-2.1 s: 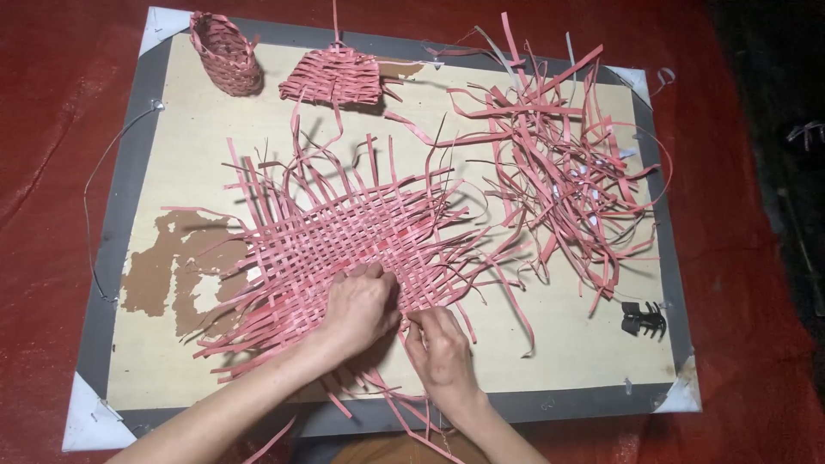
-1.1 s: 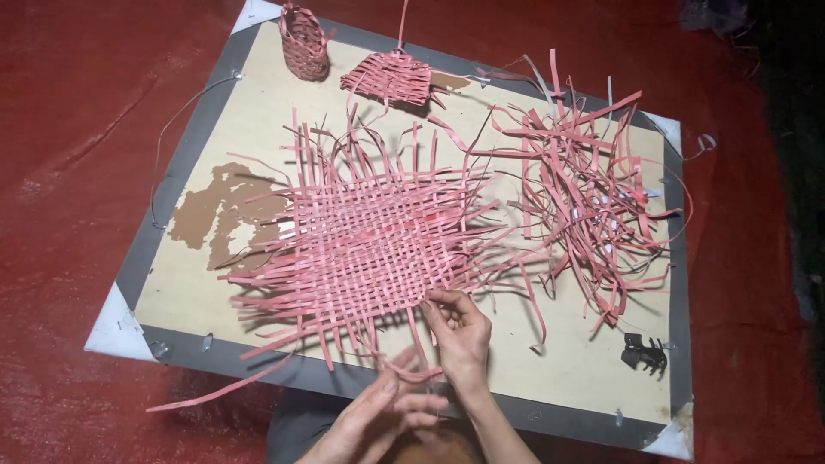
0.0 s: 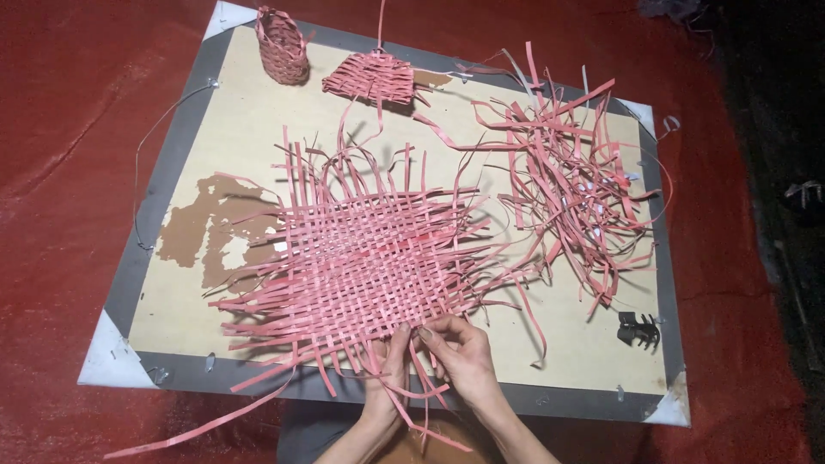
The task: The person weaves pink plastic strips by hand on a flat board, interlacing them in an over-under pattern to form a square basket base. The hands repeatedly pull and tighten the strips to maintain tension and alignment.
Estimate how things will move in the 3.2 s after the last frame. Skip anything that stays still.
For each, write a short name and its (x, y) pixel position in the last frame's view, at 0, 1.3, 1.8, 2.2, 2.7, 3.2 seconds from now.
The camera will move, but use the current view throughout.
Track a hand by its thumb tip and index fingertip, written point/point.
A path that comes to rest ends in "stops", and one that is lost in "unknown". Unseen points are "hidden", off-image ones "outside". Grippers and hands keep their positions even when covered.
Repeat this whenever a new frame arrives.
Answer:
left hand: (409, 323)/(414, 363) (421, 337)/(418, 378) (419, 335)/(439, 352) (417, 328)/(424, 329) (422, 330)/(434, 365) (423, 334)/(432, 367)
right hand: (422, 333)/(424, 332) (429, 336)/(446, 347) (427, 330)/(435, 339) (428, 326)/(434, 334) (430, 339)/(431, 343) (428, 336)/(433, 348)

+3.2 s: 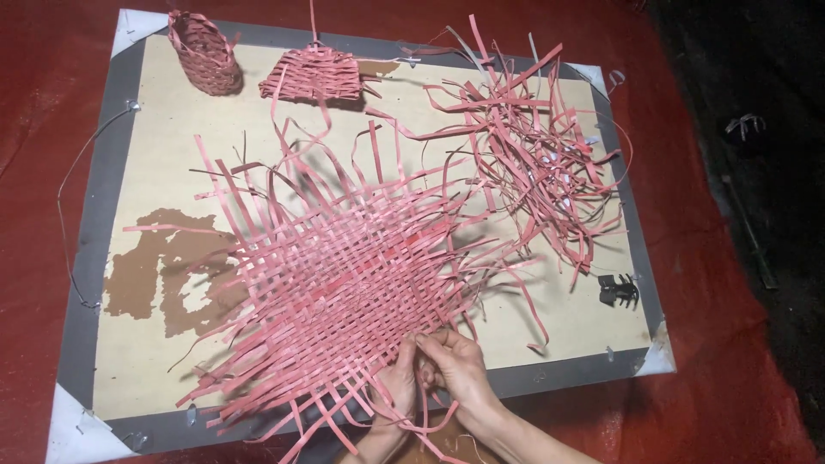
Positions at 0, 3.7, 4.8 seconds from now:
left hand: (413, 337)/(429, 368) (399, 432)/(418, 428) (423, 357)/(422, 331)
right hand: (419, 340)/(426, 351) (433, 330)/(432, 336) (436, 341)/(434, 333)

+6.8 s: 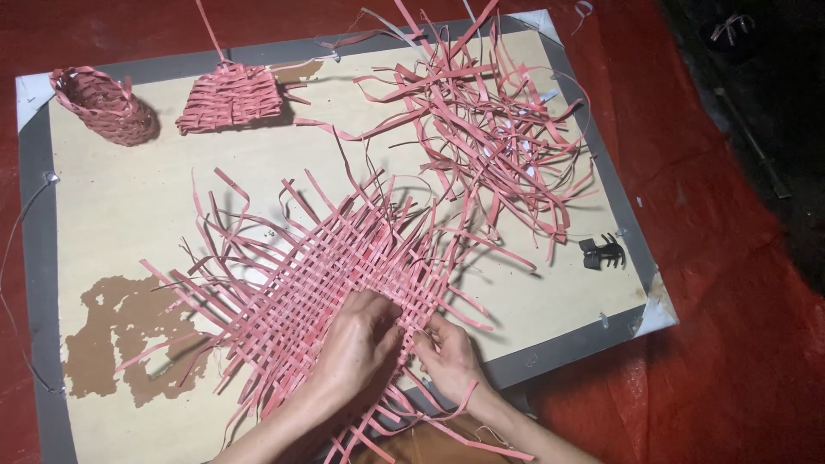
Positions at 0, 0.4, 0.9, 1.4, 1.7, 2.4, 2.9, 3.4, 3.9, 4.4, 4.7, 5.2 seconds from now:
pink woven square basket base with loose strip ends: (335, 313) (337, 312) (344, 312) (342, 314) (342, 312) (337, 312) (337, 303) (367, 274) stops
left hand: (398, 327)/(394, 323) (399, 330)/(400, 321) (408, 326)/(403, 319) (416, 325)/(409, 317) (412, 326)/(408, 315) (403, 325)/(397, 319) (392, 314)/(397, 317) (418, 301)/(429, 274) (421, 274)/(422, 264) (418, 268)/(416, 257) stops
right hand: (414, 336)/(405, 324) (420, 329)/(417, 333) (425, 323)/(419, 319) (426, 321)/(420, 313) (416, 324)/(415, 317) (417, 331)/(406, 328) (420, 324)/(410, 325) (467, 277)/(472, 267) (449, 278)/(449, 276) (437, 273)/(444, 273) (433, 273)/(440, 275) (430, 273)/(439, 275)

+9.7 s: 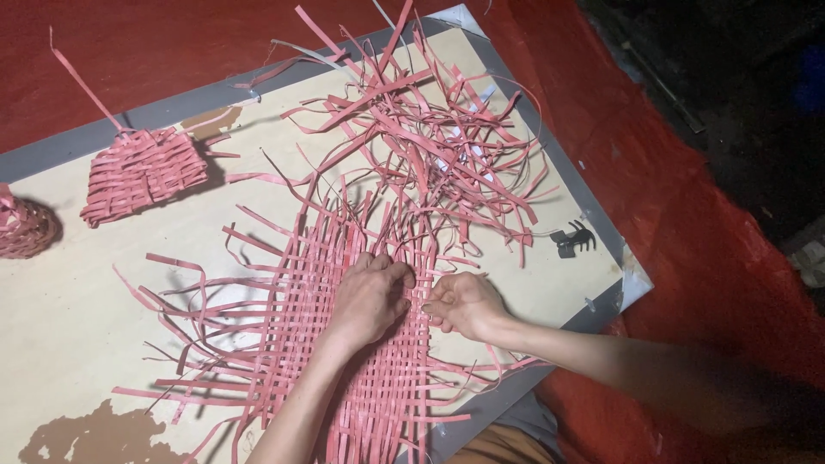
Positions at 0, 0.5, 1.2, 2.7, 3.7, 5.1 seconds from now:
left hand: (404, 308)/(406, 291) (406, 309)/(409, 289) (405, 316)/(413, 313) (401, 322)/(409, 312) (411, 309)/(405, 310) (409, 315)/(403, 307)
right hand: (426, 309)/(428, 306) (430, 311)/(427, 309) (439, 310)/(435, 310) (434, 316)/(436, 305) (439, 306)/(439, 300) (437, 317)/(446, 306)

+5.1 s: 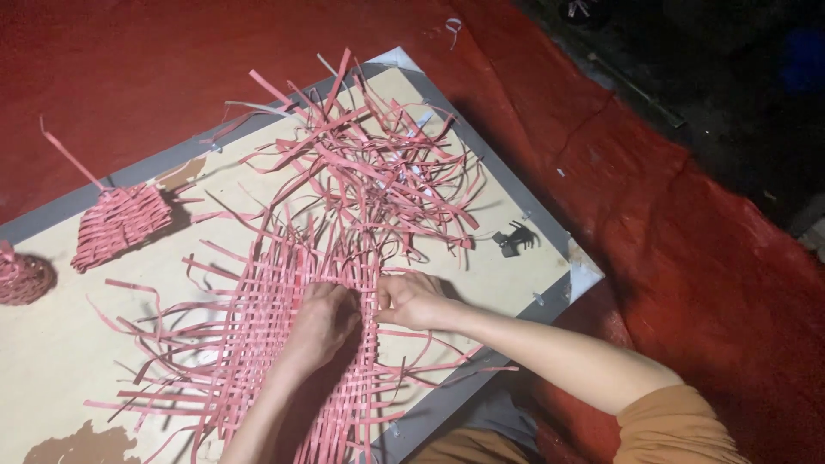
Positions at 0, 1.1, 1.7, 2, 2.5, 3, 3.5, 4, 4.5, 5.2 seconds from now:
pink woven square basket base with loose strip ends: (303, 338) (293, 355) (293, 353) (292, 358) (289, 350) (287, 353) (275, 332) (121, 389) (218, 383) (239, 366)
left hand: (357, 322)/(351, 314) (324, 338)/(325, 328) (325, 350)/(333, 324) (366, 376)/(346, 324) (369, 386)/(350, 332) (362, 383)/(350, 328) (334, 408)/(323, 352) outside outside (303, 427)/(273, 424)
right hand: (373, 318)/(384, 308) (421, 315)/(416, 313) (381, 326)/(381, 323) (376, 327)/(376, 322) (377, 316)/(374, 317) (378, 315)/(371, 313) (370, 291)/(363, 286) outside (323, 437)/(301, 423) (325, 427)/(312, 427)

